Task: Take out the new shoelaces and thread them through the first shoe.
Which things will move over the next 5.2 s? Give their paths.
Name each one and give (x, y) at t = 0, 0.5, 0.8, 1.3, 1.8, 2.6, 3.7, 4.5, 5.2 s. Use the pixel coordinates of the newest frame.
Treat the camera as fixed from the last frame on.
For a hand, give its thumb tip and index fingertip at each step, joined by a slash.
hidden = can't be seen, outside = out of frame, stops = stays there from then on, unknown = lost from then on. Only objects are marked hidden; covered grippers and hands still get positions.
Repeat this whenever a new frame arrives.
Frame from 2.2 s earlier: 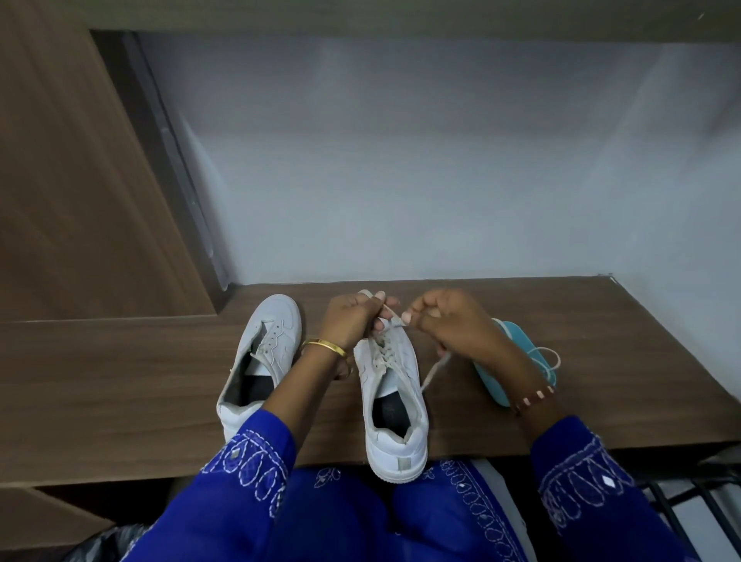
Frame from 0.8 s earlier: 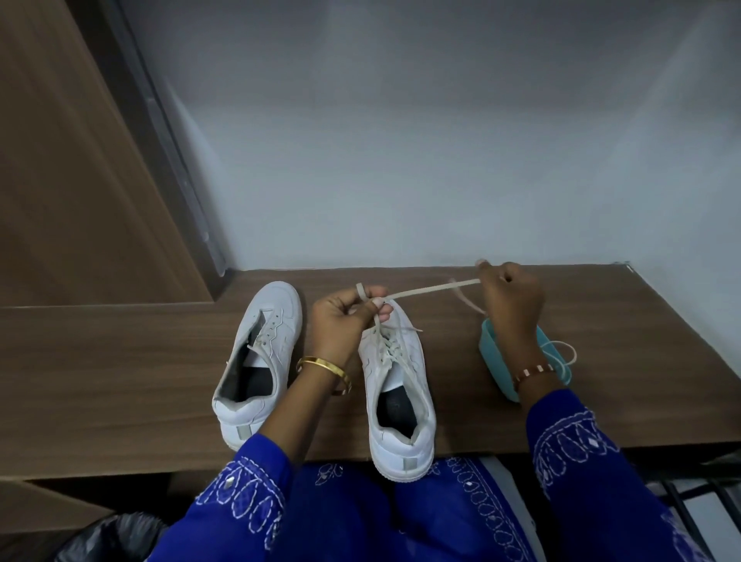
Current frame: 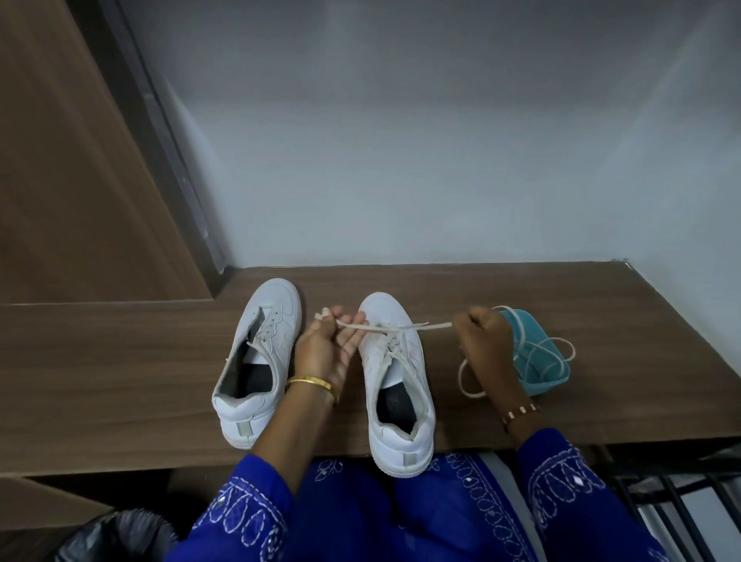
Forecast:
off-white shoelace: (391, 331) (388, 348) (389, 353) (389, 355) (393, 342) (389, 331) (387, 336) (385, 344) (382, 346)
left hand: (331, 310)/(344, 311) (332, 328)/(324, 334) (368, 358)/(370, 347) (360, 355)/(357, 367) (364, 309)/(383, 317) (393, 337)/(408, 332) (389, 324)/(392, 345) (383, 339)/(393, 338) (383, 342)/(396, 332)
right hand: (459, 319)/(461, 334) (445, 362)/(445, 352) (413, 355)/(414, 365) (417, 357)/(421, 368) (416, 314)/(409, 318) (382, 301)/(377, 295) (404, 307)/(400, 310) (398, 333)/(393, 333) (394, 339)/(373, 318)

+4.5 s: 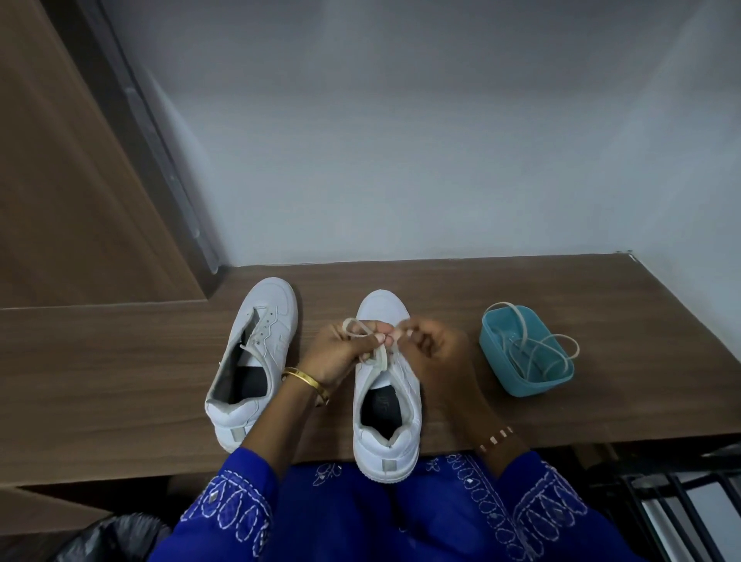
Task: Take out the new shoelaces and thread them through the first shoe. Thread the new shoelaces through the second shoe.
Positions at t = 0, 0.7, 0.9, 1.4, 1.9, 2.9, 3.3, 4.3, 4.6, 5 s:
white sneaker: (386, 389) (386, 389) (386, 389) (386, 389) (386, 389) (421, 339) stops
white sneaker: (251, 363) (251, 363) (251, 363) (251, 363) (251, 363) (251, 363) (251, 363) (339, 378) (340, 381) (344, 383)
off-white shoelace: (382, 345) (380, 346) (381, 345) (383, 341) (384, 348) (423, 311) stops
left hand: (381, 340)/(391, 339) (380, 343)/(394, 332) (377, 335)/(390, 323) (353, 343)/(361, 339) (339, 344)/(335, 341) (408, 333)/(399, 331) (335, 315)/(339, 313) (312, 408)/(319, 367) (317, 392)/(320, 361) (431, 343)/(438, 317)
right hand: (395, 334)/(390, 334) (392, 339)/(370, 317) (390, 335)/(377, 333) (424, 327)/(433, 347) (441, 338)/(446, 345) (446, 332)/(445, 329) (386, 325)/(381, 322) (364, 407)/(367, 410) (367, 393)/(369, 392) (494, 331)/(488, 322)

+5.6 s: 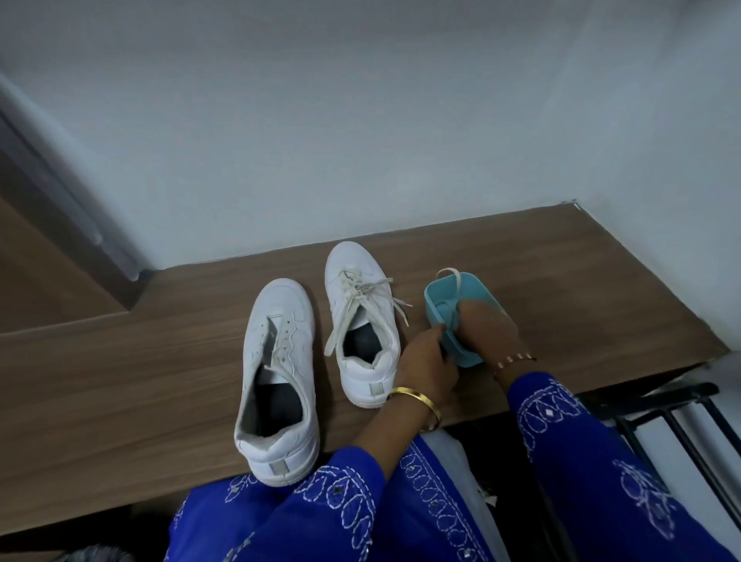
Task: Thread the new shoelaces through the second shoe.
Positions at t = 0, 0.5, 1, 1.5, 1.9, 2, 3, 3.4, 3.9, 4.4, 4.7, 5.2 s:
off-white shoelace: (456, 292) (445, 304) (385, 237) (321, 211) (238, 279) (220, 278) (193, 285) (153, 219) (42, 86) outside outside (24, 53)
left hand: (448, 349)/(446, 322) (439, 343)/(442, 312) (443, 294)/(430, 296) (264, 230)/(288, 254) (120, 205)/(161, 223) (98, 204)/(144, 215) (169, 239)/(196, 263) (141, 240)/(149, 240) (99, 87)/(143, 85) (136, 77)/(183, 81) (180, 96)/(202, 149) (156, 178)/(188, 183)
right hand: (453, 319)/(458, 311) (457, 311)/(457, 316) (397, 198)/(391, 196) (378, 182)/(373, 172) (329, 232)/(319, 230) (311, 226)/(301, 219) (251, 316)/(251, 321) (234, 201)/(253, 220) (89, 26)/outside outside outside outside

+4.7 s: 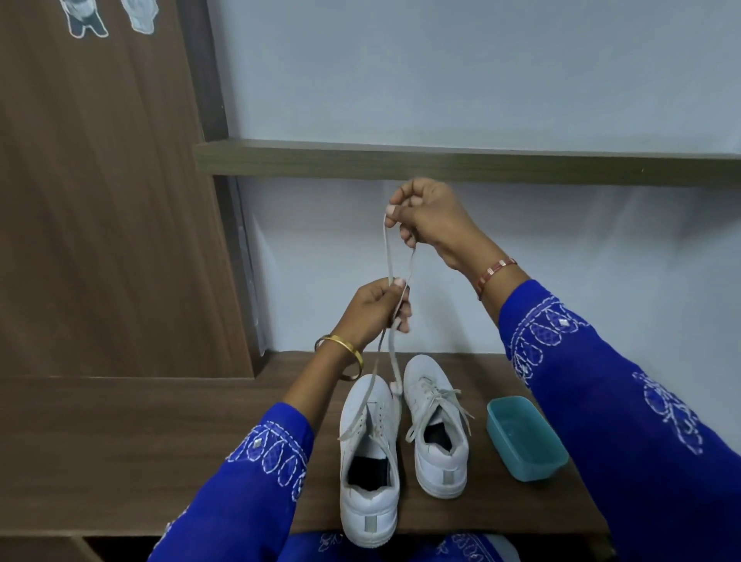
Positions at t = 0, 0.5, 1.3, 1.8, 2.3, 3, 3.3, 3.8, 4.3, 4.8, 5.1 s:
off-white shoelace: (396, 278) (386, 273) (380, 335) (380, 339) (389, 296) (386, 338) (360, 351) (356, 366) (370, 358) (364, 337) (363, 355)
left hand: (402, 277)/(409, 300) (361, 304)/(375, 308) (362, 304)/(359, 326) (359, 318)/(358, 328) (357, 311)/(349, 334) (340, 328)/(349, 341) (353, 333)/(371, 339) (343, 332)/(356, 327) (357, 339)/(375, 338) (332, 338)/(348, 337) (357, 337)/(371, 333)
right hand: (391, 210)/(395, 205) (419, 200)/(424, 194) (388, 317)/(364, 304) (367, 329)/(384, 329) (402, 274)/(403, 288) (403, 305)/(414, 285) (371, 324)/(383, 335) (374, 360)/(370, 368) (378, 340)/(380, 347) (385, 334)/(386, 347) (377, 343)/(384, 355)

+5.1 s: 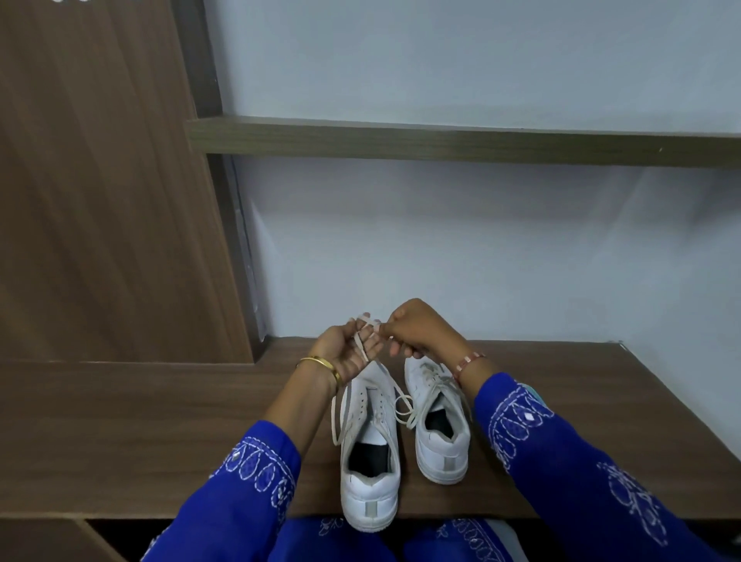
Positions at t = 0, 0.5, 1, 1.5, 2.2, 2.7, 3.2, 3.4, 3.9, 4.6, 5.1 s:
off-white shoelace: (364, 342) (368, 351) (361, 346) (372, 331) (373, 325) (349, 324) (358, 344) (354, 370) (367, 352) (338, 372) (338, 377)
left hand: (357, 323)/(372, 319) (364, 333)/(384, 335) (356, 330)/(364, 325) (360, 292)/(356, 309) (363, 307)/(379, 325) (302, 315)/(312, 324) (265, 337)/(281, 341) (282, 341)/(291, 352) (303, 351)/(306, 354) (329, 381)/(336, 373) (336, 382)/(341, 378)
right hand: (378, 330)/(385, 342) (386, 325)/(387, 327) (383, 330)/(390, 342) (366, 330)/(362, 335) (381, 305)/(381, 332) (404, 318)/(432, 339) (467, 331)/(484, 361) (449, 327)/(458, 355) (387, 321)/(395, 340) (338, 382)/(355, 396) (381, 369)/(378, 373)

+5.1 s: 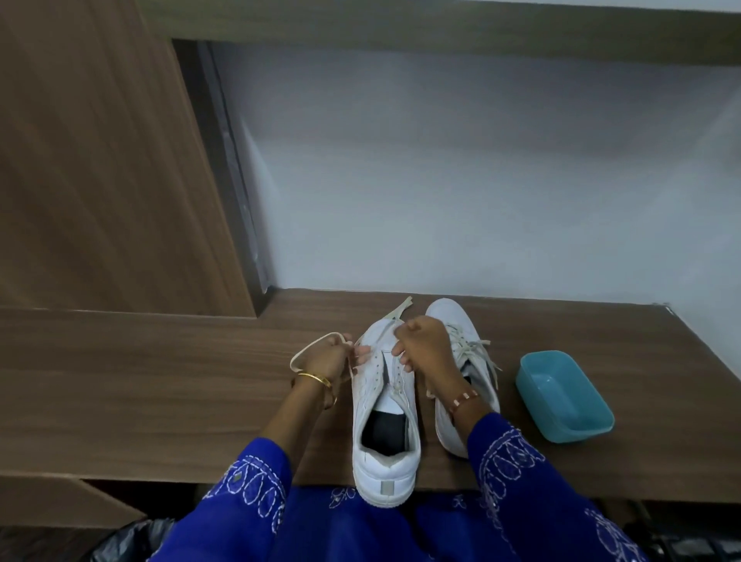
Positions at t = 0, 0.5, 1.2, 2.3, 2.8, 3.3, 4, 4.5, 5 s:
white sneaker: (467, 371) (467, 371) (467, 371) (467, 371) (473, 367) (485, 375) stops
off-white shoelace: (351, 341) (389, 315) (345, 353) (345, 357) (346, 354) (366, 349) (368, 349) (414, 320) (388, 331)
left hand: (348, 346)/(354, 342) (356, 339)/(352, 351) (388, 360)/(393, 358) (382, 360)/(391, 357) (381, 354)/(383, 355) (366, 347)/(366, 354) (366, 342)/(373, 353) (396, 395)/(390, 369) (390, 395)/(391, 381)
right hand: (402, 333)/(399, 339) (413, 347)/(409, 352) (417, 360)/(410, 362) (404, 358)/(405, 361) (435, 367)/(426, 367) (391, 373)/(404, 375) (401, 357)/(395, 360) (469, 280)/(461, 281) (410, 386)/(421, 396)

